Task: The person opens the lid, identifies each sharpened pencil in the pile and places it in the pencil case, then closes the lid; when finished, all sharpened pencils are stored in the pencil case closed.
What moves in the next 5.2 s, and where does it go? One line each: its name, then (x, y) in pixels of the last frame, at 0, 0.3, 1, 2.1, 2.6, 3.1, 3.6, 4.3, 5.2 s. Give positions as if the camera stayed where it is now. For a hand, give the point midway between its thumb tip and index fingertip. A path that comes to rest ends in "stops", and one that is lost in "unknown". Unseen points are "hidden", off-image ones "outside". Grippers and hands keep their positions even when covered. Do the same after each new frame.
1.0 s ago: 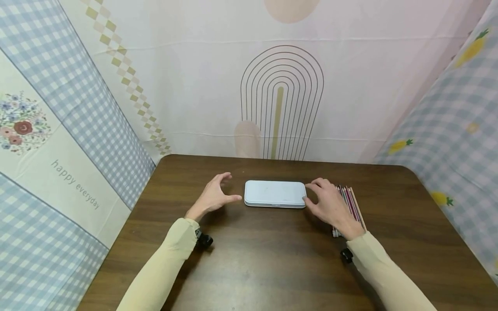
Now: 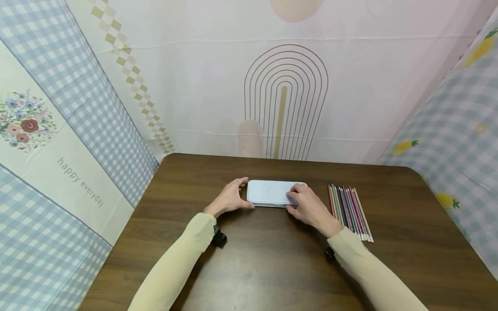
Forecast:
pale blue pencil case with hinged lid: (277, 193) (277, 193) (277, 192) (277, 192) (277, 192) (277, 190) (277, 188) (278, 184) (279, 181)
right hand: (288, 202) (288, 203) (287, 203) (289, 204) (289, 203) (287, 196) (287, 183) (300, 164) (307, 158)

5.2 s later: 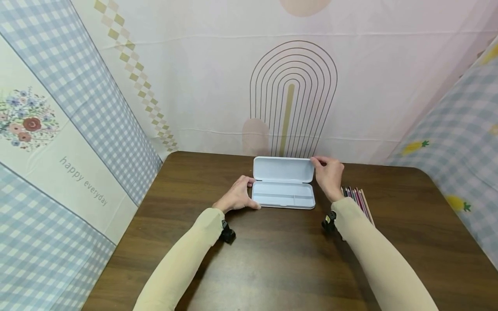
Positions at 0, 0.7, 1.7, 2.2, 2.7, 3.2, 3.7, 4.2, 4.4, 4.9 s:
right hand: (314, 157) (316, 161) (331, 172) (348, 184) (361, 202) (369, 217) (373, 222) stops

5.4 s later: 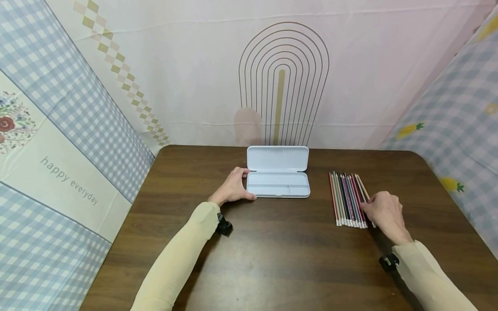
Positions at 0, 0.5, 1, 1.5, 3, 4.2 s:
white pencil: (361, 198) (360, 191) (339, 182) (315, 179) (278, 180) (274, 182)
right hand: (365, 208) (363, 203) (349, 198) (331, 193) (295, 182) (286, 182)

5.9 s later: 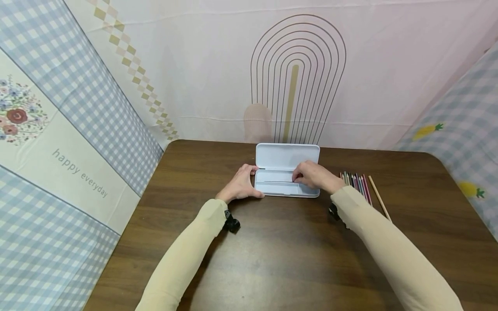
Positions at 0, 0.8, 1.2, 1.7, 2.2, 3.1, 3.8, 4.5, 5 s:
right hand: (296, 182) (298, 176) (308, 175) (323, 183) (342, 195) (369, 208) (375, 212) stops

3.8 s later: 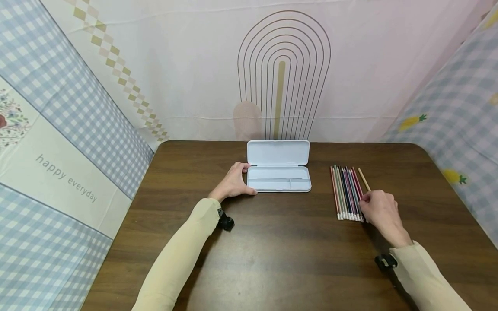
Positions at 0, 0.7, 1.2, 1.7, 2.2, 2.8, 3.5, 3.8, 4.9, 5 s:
pinkish red pencil: (359, 190) (359, 190) (360, 191) (361, 190) (361, 186) (354, 177) (328, 172) (321, 173) (291, 174) (289, 173)
right hand: (365, 204) (364, 205) (365, 206) (364, 206) (366, 203) (361, 195) (342, 190) (334, 189) (308, 180) (307, 179)

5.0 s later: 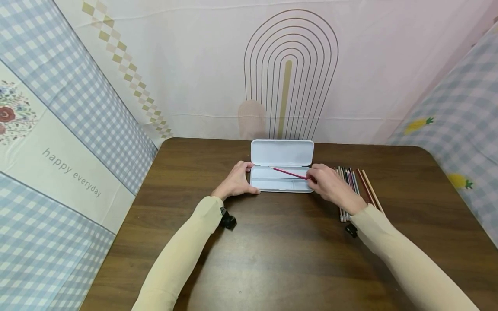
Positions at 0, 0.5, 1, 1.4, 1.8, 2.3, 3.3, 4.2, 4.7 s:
pinkish red pencil: (293, 174) (284, 175) (281, 176) stops
right hand: (310, 179) (302, 177) (297, 177) (294, 176) (294, 177) (293, 177) (294, 177) (301, 172) (315, 174)

